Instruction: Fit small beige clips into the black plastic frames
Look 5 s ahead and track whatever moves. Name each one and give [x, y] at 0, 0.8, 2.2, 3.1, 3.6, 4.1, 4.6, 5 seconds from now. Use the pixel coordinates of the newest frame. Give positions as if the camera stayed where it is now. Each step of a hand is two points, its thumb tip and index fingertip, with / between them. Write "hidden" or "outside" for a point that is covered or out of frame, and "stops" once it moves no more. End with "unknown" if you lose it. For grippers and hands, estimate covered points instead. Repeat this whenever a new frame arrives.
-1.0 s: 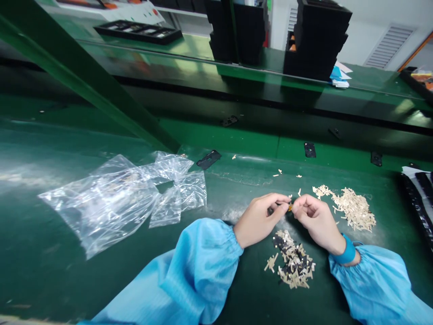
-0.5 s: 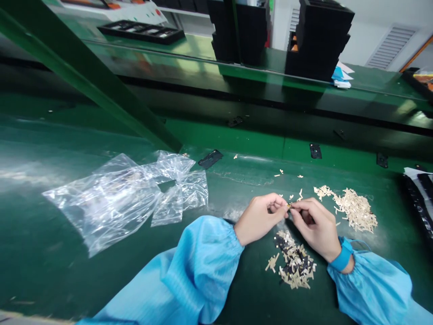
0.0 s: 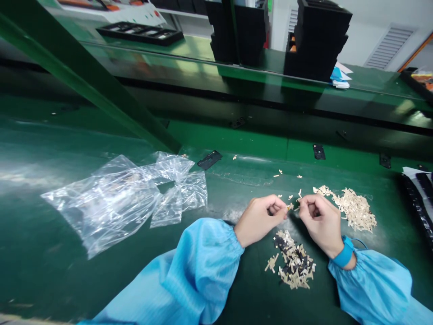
black plastic frame: [319, 152] [319, 152] [337, 150] [271, 186] stops
small beige and black clip: [290, 207] hidden hidden [286, 196] [280, 198] [279, 198] [278, 200] [277, 202]
left hand: [286, 212]/[285, 215] [284, 211]/[282, 210] [286, 212]/[286, 211] [275, 189]/[265, 194] [272, 193]/[266, 196] stops
right hand: [301, 206]/[298, 211] [305, 196]/[305, 205] [335, 158]/[343, 145] [296, 203]/[289, 199] [287, 211]/[281, 202] [287, 214]/[280, 202] stops

